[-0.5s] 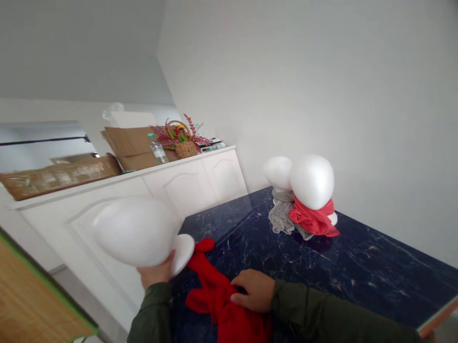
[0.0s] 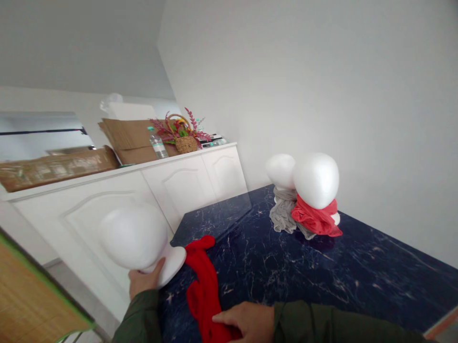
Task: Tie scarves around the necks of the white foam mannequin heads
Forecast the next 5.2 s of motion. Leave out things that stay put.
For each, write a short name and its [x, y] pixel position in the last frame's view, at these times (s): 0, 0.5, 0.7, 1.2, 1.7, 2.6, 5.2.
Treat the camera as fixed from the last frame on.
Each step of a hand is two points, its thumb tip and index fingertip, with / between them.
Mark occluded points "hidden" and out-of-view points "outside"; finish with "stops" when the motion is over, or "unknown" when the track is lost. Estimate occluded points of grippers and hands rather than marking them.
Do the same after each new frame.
white foam mannequin head: [137, 238] [144, 233] [144, 232] stops
white foam mannequin head: [316, 182] [316, 182] [316, 182] [316, 182] [316, 182] [318, 182] [265, 223]
coral pink scarf: [316, 218] [316, 218] [316, 218] [316, 218] [316, 218] [317, 218] [344, 286]
left hand: [163, 256]/[139, 270] [172, 260]/[148, 261] [173, 261]/[151, 260] [173, 263]/[149, 261] [170, 274]/[130, 277] [319, 219]/[304, 214] [251, 275]/[253, 265]
right hand: outside/[211, 322] [222, 334]/[212, 332] [227, 299]/[224, 301] [231, 295]/[226, 296] [330, 221]/[327, 220] [329, 203]/[326, 205] [353, 252]/[361, 253]

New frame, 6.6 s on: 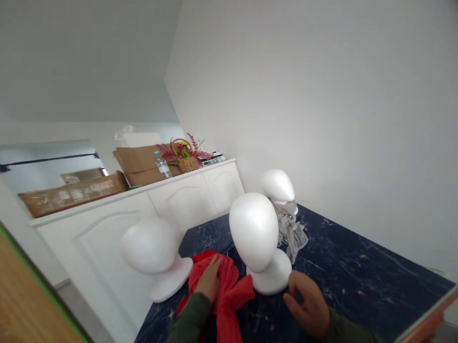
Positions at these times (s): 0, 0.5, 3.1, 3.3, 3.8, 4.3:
white foam mannequin head: [255, 235] [254, 234] [116, 297] [119, 293] [125, 284] [125, 284]
left hand: [219, 278]/[224, 260] [218, 276]/[221, 265] [145, 329]/[131, 323] unknown
right hand: [284, 298]/[290, 299] [269, 276]/[275, 241] [258, 290]/[254, 269] [257, 290]/[254, 269] [259, 283]/[255, 268] [294, 226]/[292, 227]

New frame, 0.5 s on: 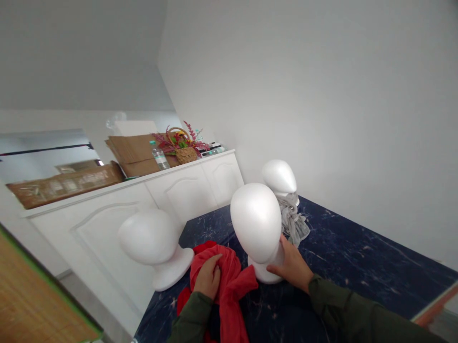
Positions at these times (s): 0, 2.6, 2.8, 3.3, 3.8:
white foam mannequin head: [256, 227] [112, 291] [116, 287] [122, 278] [122, 278]
left hand: [219, 268]/[222, 257] [146, 320]/[131, 314] unknown
right hand: [270, 268]/[277, 233] [260, 281]/[256, 261] [259, 282]/[255, 261] [261, 274]/[257, 260] [297, 219]/[294, 220]

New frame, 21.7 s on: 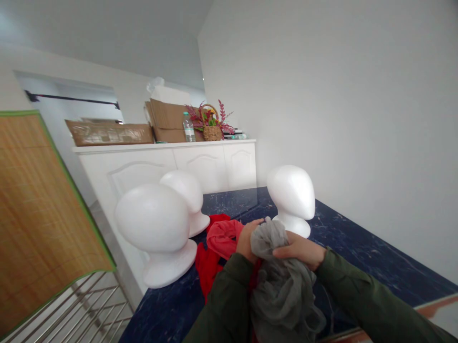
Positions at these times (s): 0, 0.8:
gray scarf: [282, 278] [290, 265]
left hand: [261, 230]/[263, 222] [271, 247]/[266, 240]
right hand: [275, 253]/[262, 239] [305, 198]/[300, 210]

